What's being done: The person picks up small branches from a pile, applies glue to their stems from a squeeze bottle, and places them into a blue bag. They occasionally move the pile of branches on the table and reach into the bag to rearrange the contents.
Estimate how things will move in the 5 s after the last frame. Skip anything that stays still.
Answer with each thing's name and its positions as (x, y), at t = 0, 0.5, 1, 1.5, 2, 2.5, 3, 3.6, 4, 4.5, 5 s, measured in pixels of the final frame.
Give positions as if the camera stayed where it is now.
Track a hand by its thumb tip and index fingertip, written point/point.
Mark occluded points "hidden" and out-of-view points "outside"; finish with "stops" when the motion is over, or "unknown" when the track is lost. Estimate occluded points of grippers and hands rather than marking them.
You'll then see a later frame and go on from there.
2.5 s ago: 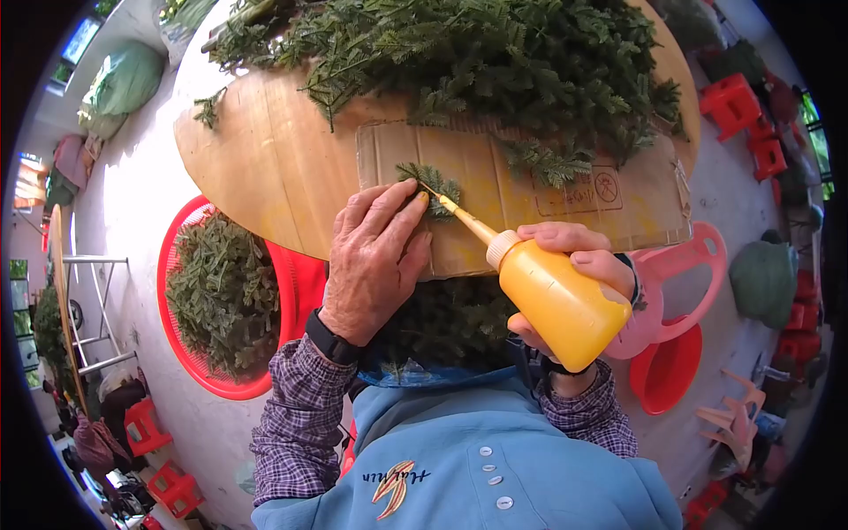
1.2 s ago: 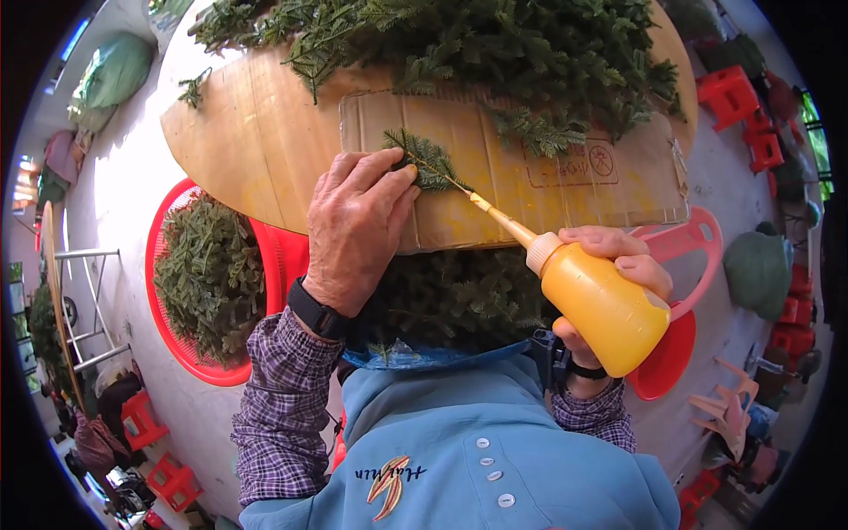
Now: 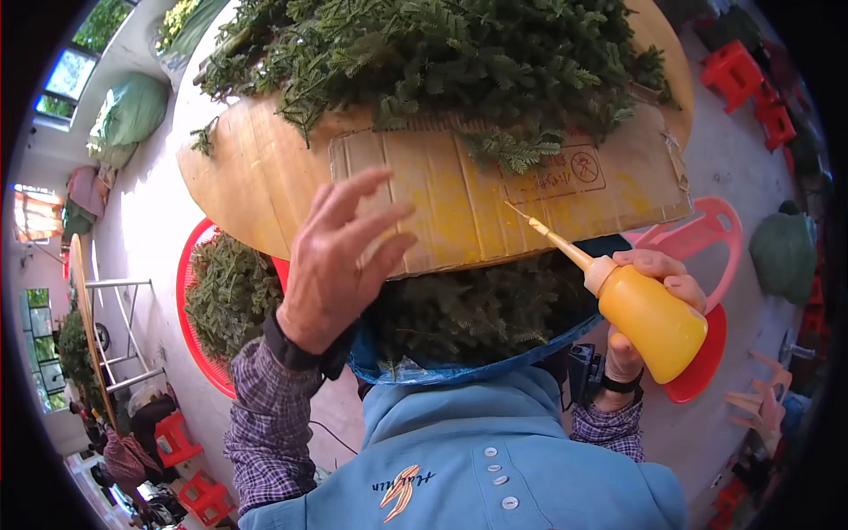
yellow glue squeeze bottle: (648, 318) (647, 307) (651, 313) (649, 313) (604, 331) (520, 282) (513, 276) (536, 302) (546, 316) (574, 337) (601, 356)
small fir sprig: hidden (385, 165) (411, 172) (416, 191) (406, 175) (407, 177) (409, 177) (414, 177) (414, 176) (414, 176) (424, 189)
left hand: (402, 251)/(407, 217) (387, 220)/(386, 170) (401, 212)/(402, 179) (417, 217)/(415, 181) (409, 203)/(389, 163) (415, 205)/(385, 163) stops
right hand: (603, 351)/(672, 281) (604, 341)/(669, 270) (601, 352)/(677, 273) (603, 352)/(677, 270) (540, 372)/(637, 287) (451, 309)/(533, 232) (452, 303)/(521, 229) (478, 333)/(553, 258) (482, 336)/(565, 278) unknown

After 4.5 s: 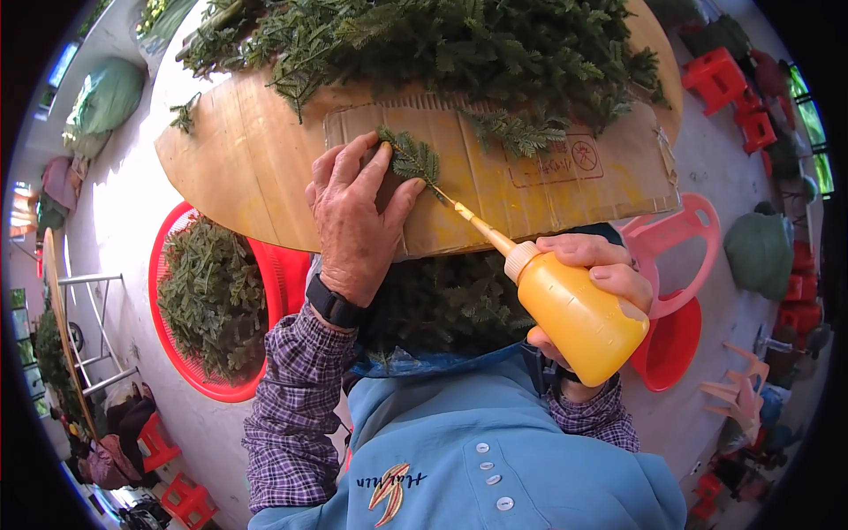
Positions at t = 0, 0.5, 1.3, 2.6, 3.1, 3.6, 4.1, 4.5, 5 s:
yellow glue squeeze bottle: (594, 318) (618, 336) (690, 350) (703, 354) (699, 346) (694, 340) (635, 277) (646, 314) (583, 333)
small fir sprig: (498, 127) (498, 127) (498, 127) (498, 127) (495, 134) (446, 181) (445, 188) (456, 185) (465, 172)
left hand: (413, 186)/(387, 145) (406, 188)/(392, 155) (501, 279)/(527, 245) (491, 299)/(522, 264) (469, 173)/(483, 137) (417, 195)/(406, 168) (444, 221)/(432, 181) (445, 214)/(440, 174) (462, 209)/(447, 180)

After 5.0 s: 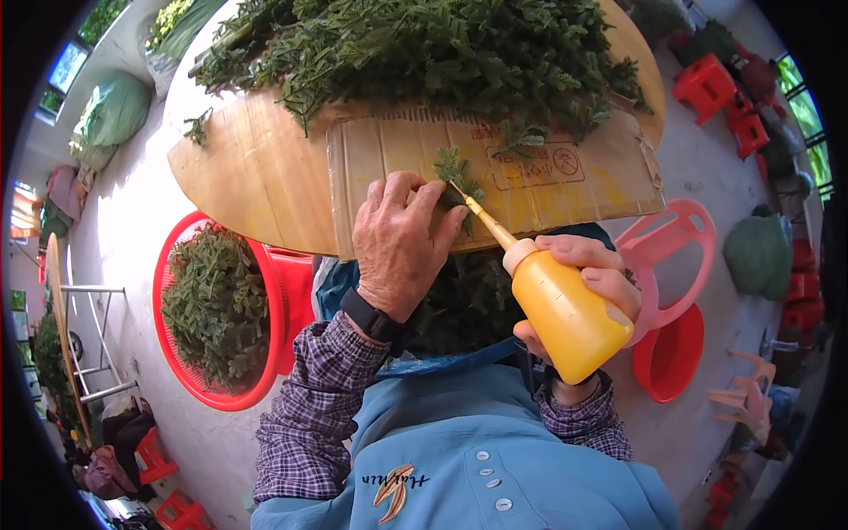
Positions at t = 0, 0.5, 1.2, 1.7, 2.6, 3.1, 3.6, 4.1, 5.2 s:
yellow glue squeeze bottle: (568, 311) (543, 314) (555, 327) (549, 324) (554, 340) (543, 339) (557, 346) (575, 358) (667, 332)
right hand: (502, 328)/(587, 280) (478, 319)/(558, 287) (488, 331)/(569, 294) (483, 333)/(568, 287) (485, 350)/(574, 306) (478, 345)/(563, 303) (490, 353)/(576, 308) (505, 367)/(595, 315) (630, 368)/(679, 304)

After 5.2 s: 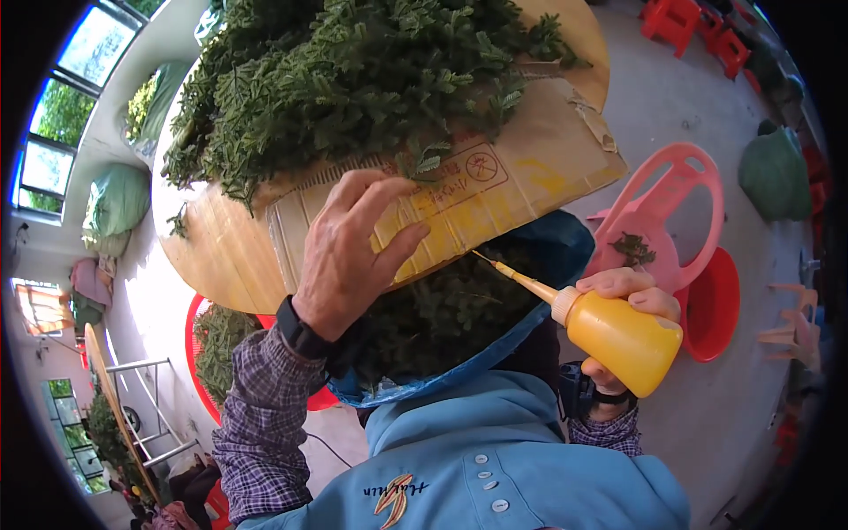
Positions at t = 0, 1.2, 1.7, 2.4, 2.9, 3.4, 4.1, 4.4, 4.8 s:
yellow glue squeeze bottle: (620, 339) (495, 255) (460, 221) (502, 278) (410, 297) (425, 317) (448, 345) (451, 359) (446, 379)
small fir sprig: (424, 159) (350, 239) (335, 233) (350, 227) stops
left hand: (418, 230)/(408, 213) (357, 284)/(344, 236) (344, 260)/(335, 248) (355, 246)/(333, 218) (359, 247)/(333, 214) (357, 248)/(337, 218) (347, 244)/(336, 217) stops
right hand: (572, 387)/(636, 299) (447, 300)/(485, 192) (436, 269)/(455, 169) (448, 332)/(514, 215) (376, 334)/(407, 255) unknown

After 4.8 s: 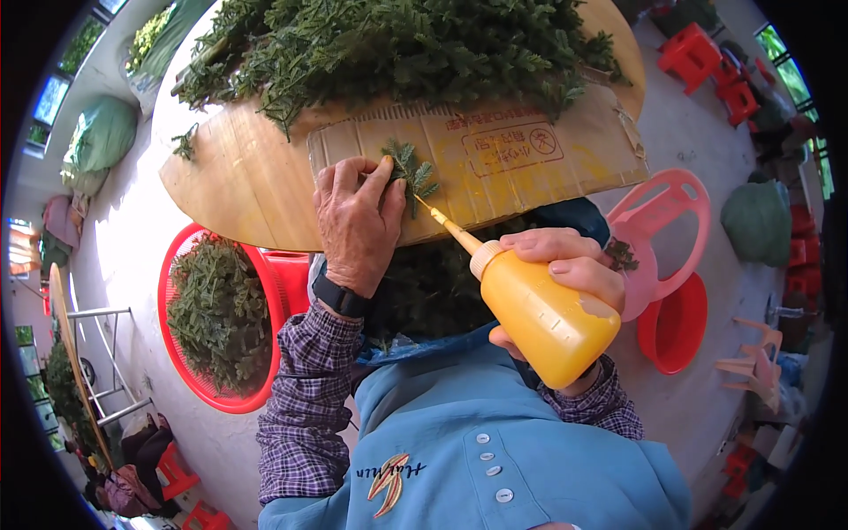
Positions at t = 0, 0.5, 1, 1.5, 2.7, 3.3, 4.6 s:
yellow glue squeeze bottle: (545, 314) (540, 312) (651, 286) (622, 250) (595, 311) (613, 311) (546, 310)
small fir sprig: (411, 172) (412, 175) (475, 210) (475, 210) hidden hidden hidden
small fir sprig: hidden hidden hidden (317, 32) (411, 206) stops
left hand: (397, 185)/(390, 162) (394, 184)/(388, 166) (366, 134)/(351, 85) (319, 35)/(323, 20) (393, 221)/(380, 189) (402, 225)/(386, 186) (401, 226)/(387, 188)
right hand: (480, 331)/(554, 264) (483, 340)/(550, 269) (604, 320)/(665, 252) (582, 290)/(632, 214) (560, 348)/(603, 275) (551, 357)/(639, 274) (486, 338)/(556, 274)

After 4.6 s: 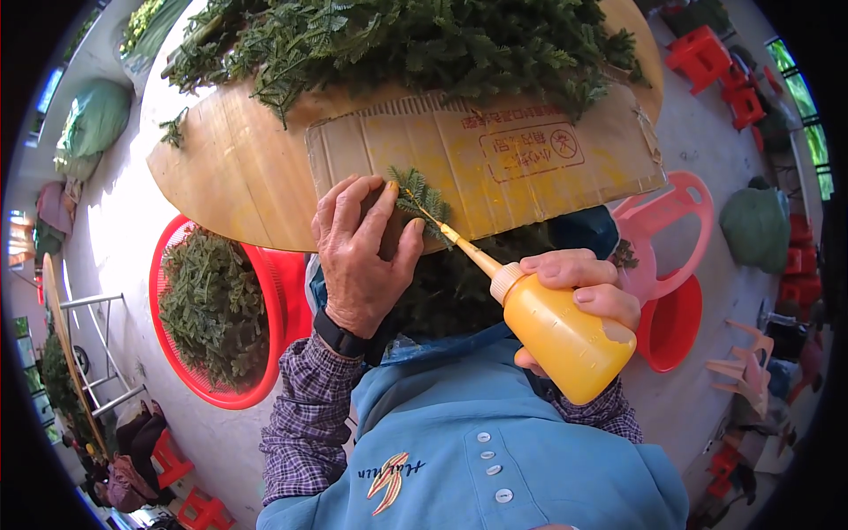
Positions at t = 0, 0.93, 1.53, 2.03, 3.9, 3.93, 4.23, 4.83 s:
yellow glue squeeze bottle: (564, 334) (582, 363) (672, 352) (626, 331) (602, 298) (610, 296) (589, 300) (526, 282)
small fir sprig: (420, 199) (418, 205) (472, 223) hidden hidden hidden hidden hidden
left hand: (406, 225)/(393, 185) (402, 225)/(390, 187) (436, 237)/(437, 196) (302, 93)/(302, 70) (388, 241)/(392, 196) (388, 241)/(391, 197) (388, 242)/(391, 206) (391, 244)/(395, 207)
right hand: (499, 358)/(578, 299) (523, 386)/(597, 334) (618, 386)/(681, 321) (584, 354)/(639, 294) (543, 349)/(619, 263) (549, 349)/(625, 263) (527, 349)/(605, 264) (469, 315)/(541, 243)

